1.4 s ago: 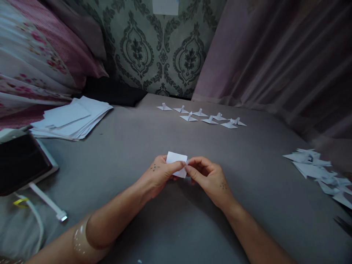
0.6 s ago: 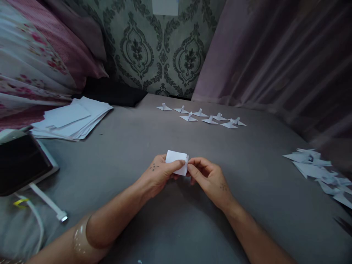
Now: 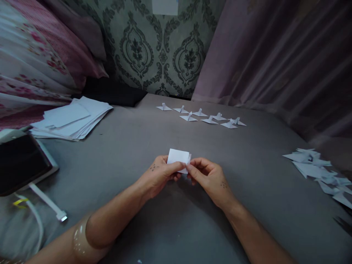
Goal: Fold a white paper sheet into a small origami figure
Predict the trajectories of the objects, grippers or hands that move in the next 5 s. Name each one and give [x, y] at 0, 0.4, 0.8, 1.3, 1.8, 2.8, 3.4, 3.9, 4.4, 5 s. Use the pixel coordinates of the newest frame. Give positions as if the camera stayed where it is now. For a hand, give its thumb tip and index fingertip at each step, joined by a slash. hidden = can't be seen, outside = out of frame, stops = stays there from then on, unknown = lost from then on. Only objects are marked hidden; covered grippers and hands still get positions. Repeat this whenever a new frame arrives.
folded white paper sheet: [179, 160] [177, 158] [178, 159] [177, 157] [176, 156] [177, 154] [174, 152] [191, 172] [190, 164] [193, 162]
thin white paper strip: hidden [189, 160] [189, 158] [188, 156] [188, 159] [187, 158] [204, 208] hidden hidden hidden
left hand: [187, 165]/[186, 166] [187, 164]/[184, 164] [188, 165]/[185, 166] [187, 162]/[184, 164] [187, 164]/[184, 166] [187, 165]/[184, 168] [184, 160]/[181, 161] [195, 179]/[193, 176] [182, 166]/[185, 156] [187, 163]/[187, 167]
right hand: [187, 166]/[187, 168] [187, 165]/[187, 167] [187, 165]/[187, 168] [188, 165]/[186, 167] [187, 164]/[187, 167] [187, 165]/[187, 166] [212, 218]/[212, 224] [263, 254]/[251, 249] [199, 168]/[193, 167] [200, 168]/[197, 170]

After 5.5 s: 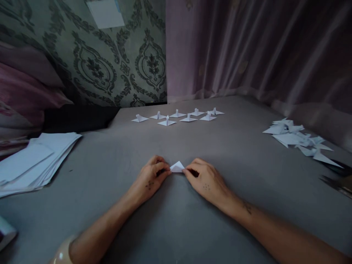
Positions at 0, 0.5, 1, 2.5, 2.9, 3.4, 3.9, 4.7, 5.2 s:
folded white paper sheet: [177, 168] [178, 170] [178, 169] [178, 170] [177, 170] [179, 169] [177, 168] [171, 173] [176, 171]
left hand: [169, 171]/[171, 174] [170, 175]/[171, 178] [170, 171]/[170, 176] [171, 170]/[170, 175] [172, 170]/[169, 176] [172, 172]/[179, 171] [172, 174]/[181, 175] [157, 174]/[167, 171] [171, 184]/[177, 177]
right hand: [187, 171]/[184, 174] [188, 173]/[185, 176] [189, 170]/[187, 174] [188, 169]/[189, 175] [186, 168]/[189, 173] [187, 169]/[192, 172] [188, 173]/[178, 174] [171, 195]/[168, 179] [182, 188]/[176, 177]

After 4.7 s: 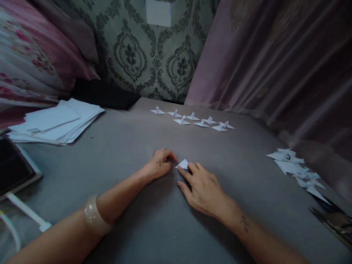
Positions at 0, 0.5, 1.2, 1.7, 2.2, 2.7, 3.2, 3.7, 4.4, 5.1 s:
folded white paper sheet: [183, 164] [186, 164] [185, 165] [189, 163] [198, 166] [196, 168] [200, 166] [201, 163] [198, 164] [190, 160]
left hand: [167, 163]/[176, 162] [179, 174]/[184, 170] [185, 169]/[183, 161] [182, 165]/[184, 161] [193, 178]/[201, 164] [195, 167]/[195, 162] [198, 171]/[198, 164] [195, 165]/[196, 165] [195, 165]/[194, 164] [186, 157]/[185, 158]
right hand: [180, 182]/[178, 169] [189, 180]/[184, 170] [193, 173]/[190, 174] [201, 169]/[195, 160] [201, 170]/[195, 167] [203, 168]/[196, 169] [206, 166]/[198, 168] [205, 166]/[196, 168] [203, 168]/[195, 169] [197, 170]/[194, 172]

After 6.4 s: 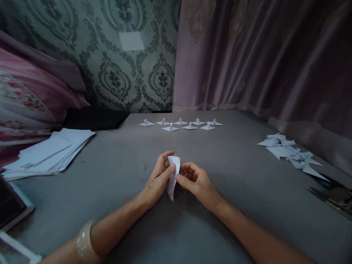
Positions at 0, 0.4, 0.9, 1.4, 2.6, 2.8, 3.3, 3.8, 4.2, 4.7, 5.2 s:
folded white paper sheet: [173, 175] [176, 179] [177, 177] [176, 168] [171, 162] stops
left hand: [174, 164]/[174, 153] [177, 167]/[178, 155] [179, 169]/[175, 153] [172, 164]/[171, 159] [169, 178]/[172, 175] [169, 177]/[172, 179] [171, 178]/[172, 179] [175, 176]/[175, 178] [175, 171]/[175, 175] [175, 169]/[173, 174] [175, 170]/[173, 173]
right hand: [176, 174]/[179, 172] [186, 163]/[183, 167] [179, 175]/[180, 173] [187, 162]/[187, 160] [182, 177]/[177, 172] [182, 176]/[180, 177] [184, 176]/[181, 176] [184, 175]/[181, 177] [185, 173]/[183, 176] [185, 173]/[184, 175] [187, 172]/[186, 174]

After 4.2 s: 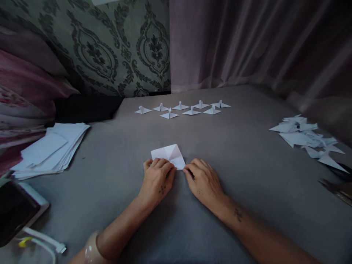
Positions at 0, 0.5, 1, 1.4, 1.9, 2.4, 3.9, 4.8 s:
folded white paper sheet: [169, 157] [170, 156] [170, 156] [171, 157] [169, 156] [169, 157] [190, 152] [187, 155]
left hand: [175, 168]/[175, 170] [175, 165]/[173, 168] [175, 165]/[173, 167] [176, 165]/[173, 168] [166, 168]/[168, 167] [163, 169]/[170, 166] [168, 167]/[169, 163] [175, 171]/[176, 172]
right hand: [186, 169]/[184, 172] [186, 168]/[185, 170] [187, 167]/[187, 169] [193, 165]/[189, 162] [185, 176]/[177, 176] [182, 179]/[178, 177] [189, 167]/[181, 165] [186, 170]/[183, 170]

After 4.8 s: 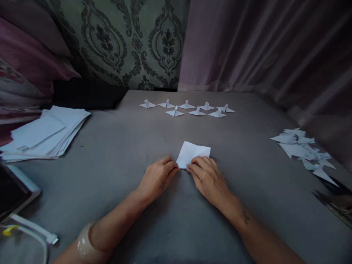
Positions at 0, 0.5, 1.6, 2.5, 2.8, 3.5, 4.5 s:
left hand: [178, 169]/[179, 170] [176, 164]/[176, 168] [171, 163]/[178, 163] [184, 175]/[190, 167] [183, 175]/[190, 169] [180, 173]/[182, 168] [174, 164]/[173, 167]
right hand: [191, 169]/[187, 169] [188, 163]/[189, 164] [187, 162]/[188, 163] [216, 163]/[209, 153] [201, 175]/[192, 167] [192, 181]/[188, 166] [185, 183]/[183, 167]

